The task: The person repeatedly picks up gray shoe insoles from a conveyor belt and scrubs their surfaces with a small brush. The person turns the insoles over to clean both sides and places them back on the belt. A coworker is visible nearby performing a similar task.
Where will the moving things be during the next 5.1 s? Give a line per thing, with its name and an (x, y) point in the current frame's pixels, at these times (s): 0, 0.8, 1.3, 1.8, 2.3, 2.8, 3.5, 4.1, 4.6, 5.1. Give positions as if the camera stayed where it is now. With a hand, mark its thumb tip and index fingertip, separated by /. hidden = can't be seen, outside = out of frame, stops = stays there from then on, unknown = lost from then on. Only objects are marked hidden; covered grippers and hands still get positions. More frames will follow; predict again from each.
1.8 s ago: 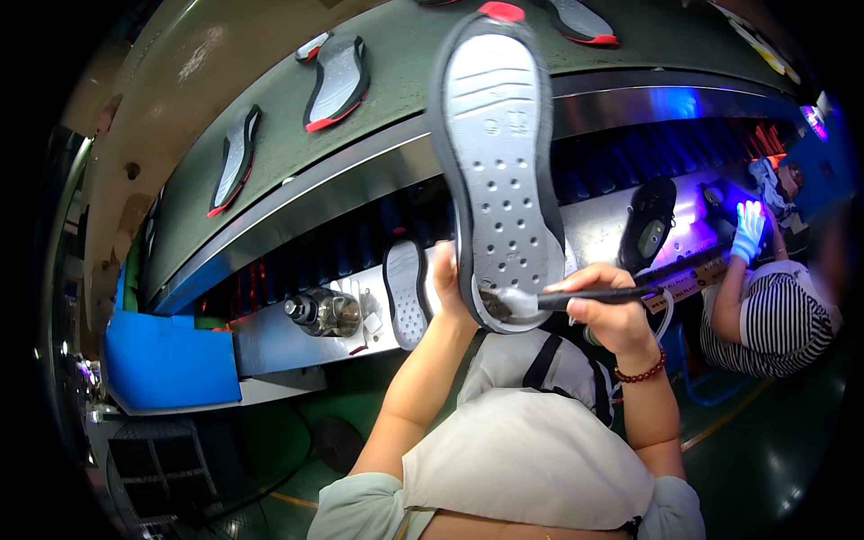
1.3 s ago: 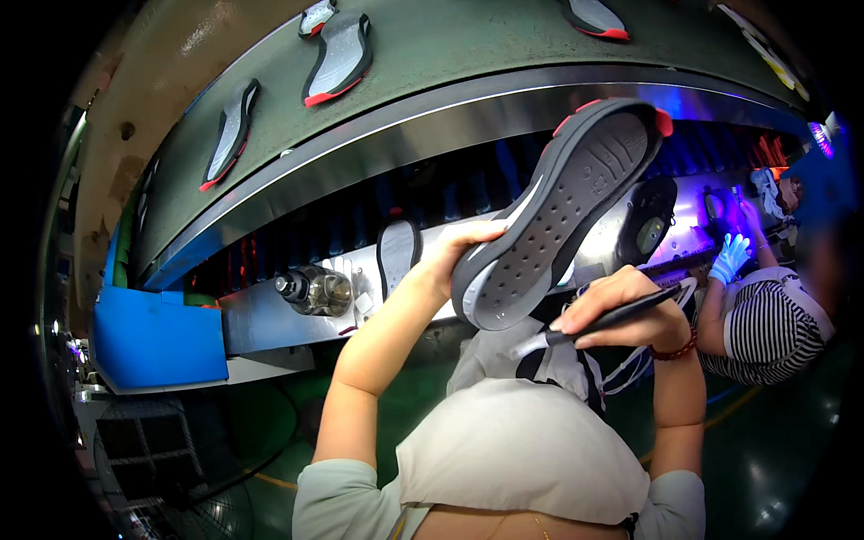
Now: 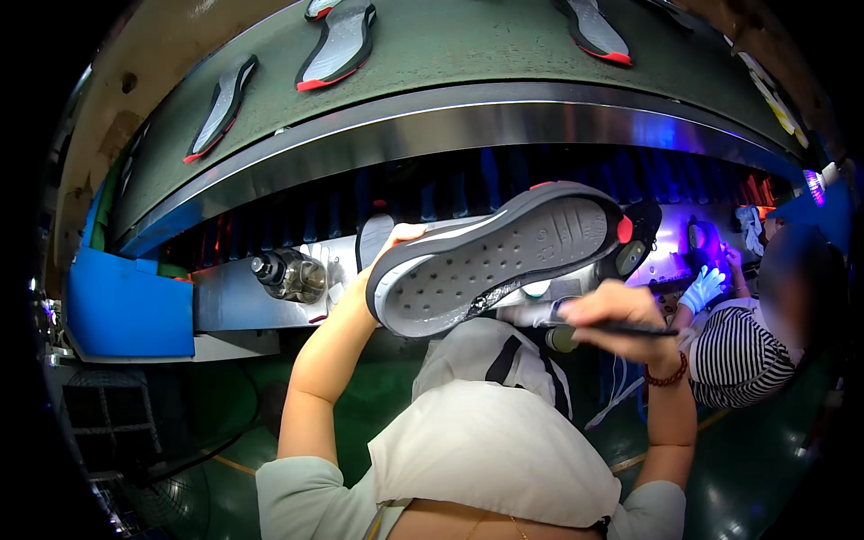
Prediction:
gray shoe sole with black rim and red tip: (497, 259) (479, 235) (465, 221) (444, 188) (498, 156) (495, 138) (525, 145) (566, 260) (546, 285) (536, 279)
small black-handled brush with tube: (581, 321) (522, 311) (535, 337) (563, 300) (559, 289) (547, 290) (575, 296) (601, 324) (611, 348) (618, 328)
left hand: (424, 228)/(465, 239) (416, 197)/(483, 188) (388, 191)/(480, 168) (356, 170)/(415, 132) (404, 217)/(490, 182) (431, 206)/(476, 183) (429, 195)/(479, 172) (516, 237)/(533, 248) (495, 267)/(506, 270) (470, 270)/(483, 276)
right hand: (577, 328)/(573, 314) (519, 301)/(518, 296) (521, 340)/(516, 326) (560, 314)/(560, 298) (570, 296)/(566, 279) (546, 302)/(545, 284) (565, 311)/(562, 292) (589, 337)/(579, 327) (597, 347)/(587, 340) (609, 332)/(603, 325)

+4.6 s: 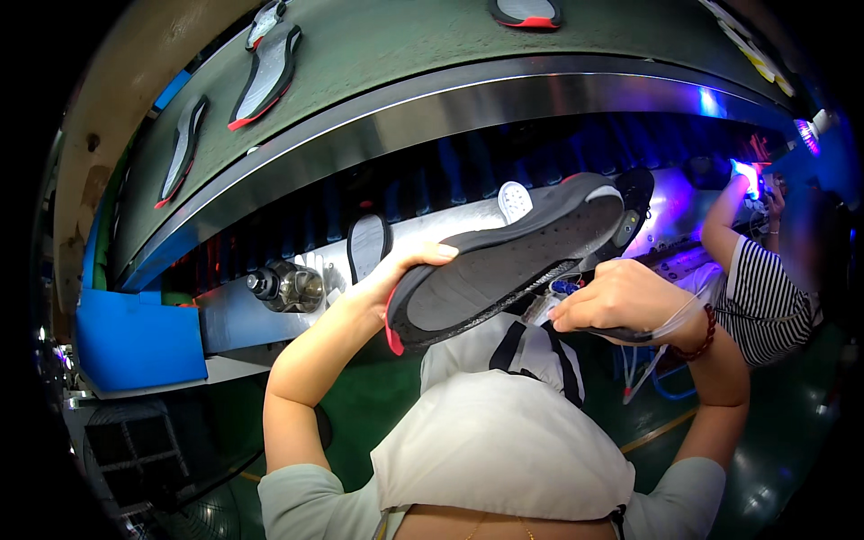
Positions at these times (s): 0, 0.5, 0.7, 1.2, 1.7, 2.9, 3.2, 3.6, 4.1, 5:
gray shoe sole with black rim and red tip: (510, 263) (495, 260) (492, 256) (513, 239) (493, 232) (610, 86) (649, 20) stops
small black-handled brush with tube: (594, 325) (602, 301) (611, 277) (563, 248) (517, 276) (621, 295) (623, 306) (569, 282) (530, 279) (522, 287)
left hand: (449, 252)/(469, 253) (426, 258)/(446, 263) (416, 261)/(436, 264) (448, 247)/(482, 246) (442, 237)/(475, 237) (594, 46)/(637, 71) (692, 66)/(697, 93) (448, 84)/(449, 62) (355, 88)/(334, 75) (355, 90)/(338, 79)
right hand: (578, 325)/(565, 319) (593, 307)/(584, 300) (604, 284)/(598, 272) (560, 256)/(553, 245) (513, 266)/(516, 254) (614, 289)/(618, 282) (617, 296)/(619, 289) (559, 279)/(558, 272) (514, 274)/(512, 269) (501, 281)/(499, 276)

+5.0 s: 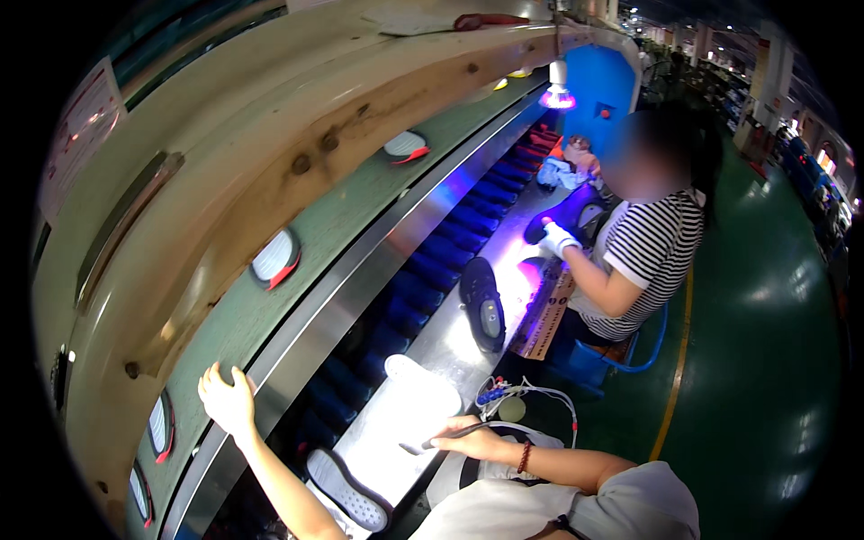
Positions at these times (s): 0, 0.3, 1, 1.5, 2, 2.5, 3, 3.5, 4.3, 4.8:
small black-handled brush with tube: (452, 435) (458, 432) (465, 403) (461, 404) (451, 411) (458, 413) (468, 411) (466, 410) (436, 428) (435, 456)
gray shoe sole with black rim and red tip: (348, 490) (348, 490) (348, 490) (348, 490) (348, 490) (330, 498) (322, 499) (336, 488) (386, 458) (376, 448)
left hand: (229, 372)/(212, 368) (233, 370)/(214, 368) (233, 368)/(216, 368) (224, 371)/(212, 363) outside (360, 532)/(373, 515) (350, 520)/(353, 501) (365, 520)/(376, 499) (415, 489)/(423, 459) (397, 474)/(411, 456)
right hand: (433, 444)/(430, 440) (444, 438)/(440, 434) (471, 394)/(461, 395) (468, 393)/(457, 397) (456, 402)/(446, 404) (464, 404)/(454, 406) (475, 402)/(465, 404) (472, 401)/(462, 402) (434, 439)/(426, 417) (436, 465)/(424, 449)

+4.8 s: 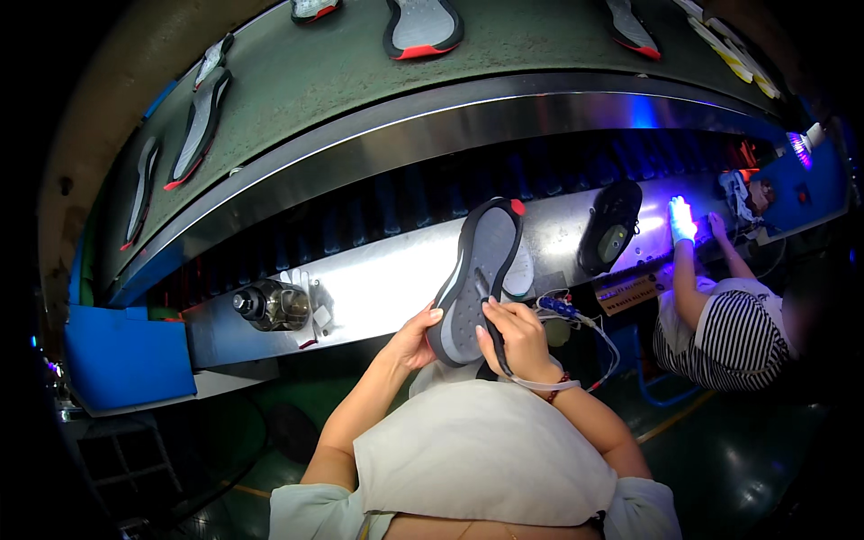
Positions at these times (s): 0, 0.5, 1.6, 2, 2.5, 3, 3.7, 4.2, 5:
small black-handled brush with tube: (491, 321) (539, 294) (511, 333) (484, 357) (499, 356) (551, 290) (478, 356) (521, 312) (521, 311)
gray shoe sole with black rim and red tip: (477, 281) (462, 269) (475, 276) (485, 259) (494, 271) (482, 288) (480, 261) (467, 265) (361, 283)
left hand: (441, 310)/(461, 301) (409, 311)/(443, 299) (416, 310)/(453, 305) (400, 316)/(448, 300) (412, 323)/(458, 307) (406, 325)/(442, 323) (402, 318)/(441, 298) (410, 303)/(444, 293) (348, 337)/(357, 337)
right hand: (485, 330)/(488, 307) (576, 277)/(543, 283) (518, 325)/(504, 324) (501, 383)/(486, 371) (499, 364)/(488, 348) (538, 293)/(534, 278) (487, 374)/(475, 361) (537, 302)/(523, 302) (536, 302)/(523, 301)

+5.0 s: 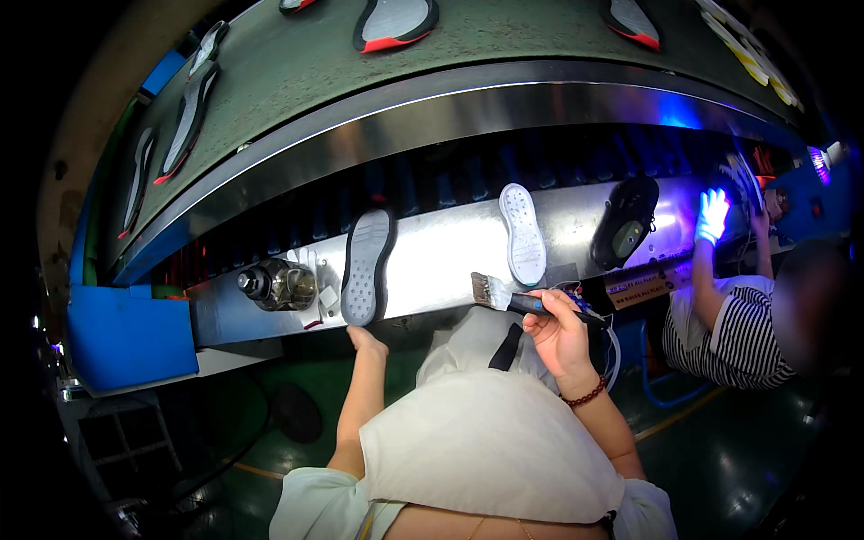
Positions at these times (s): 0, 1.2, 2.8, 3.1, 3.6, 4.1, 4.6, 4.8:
small black-handled brush with tube: (533, 305) (530, 312) (555, 305) (559, 302) (554, 302) (547, 293) (545, 292) (538, 294)
left hand: (353, 318)/(363, 317) (484, 309)/(490, 311) (511, 310)/(516, 312) (510, 315)/(513, 317) (502, 316)/(503, 315) (447, 299)/(451, 304) (440, 211)/(435, 230) (450, 208)/(436, 229)
right hand: (550, 296)/(536, 295) (534, 306)/(525, 302) (569, 301)/(558, 295) (572, 300)/(561, 294) (567, 298)/(556, 293) (554, 289)/(548, 285) (554, 284)/(548, 281) (548, 287)/(542, 282)

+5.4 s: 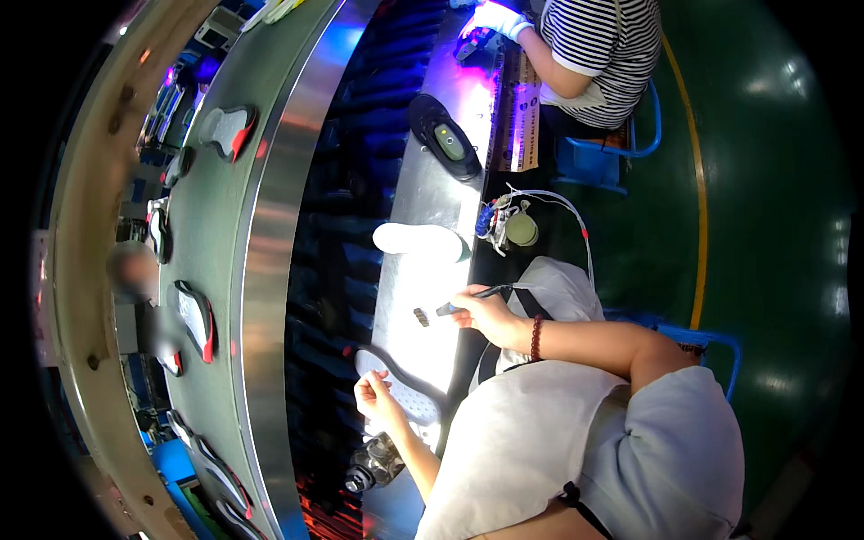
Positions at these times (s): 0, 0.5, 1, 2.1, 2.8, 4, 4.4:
small black-handled brush with tube: (456, 305) (472, 307) (477, 273) (479, 224) (481, 208) (475, 231) (467, 252)
left hand: (371, 373)/(375, 375) (397, 383)/(416, 384) (415, 346)/(430, 352) (433, 275)/(435, 276) (440, 254)/(446, 250) (437, 259)/(464, 277) (437, 284)/(460, 289)
right hand: (453, 298)/(451, 299) (467, 301)/(467, 303) (470, 266)/(469, 269) (476, 217)/(471, 221) (473, 208)/(468, 212) (466, 233)/(460, 235) (457, 254)/(453, 254)

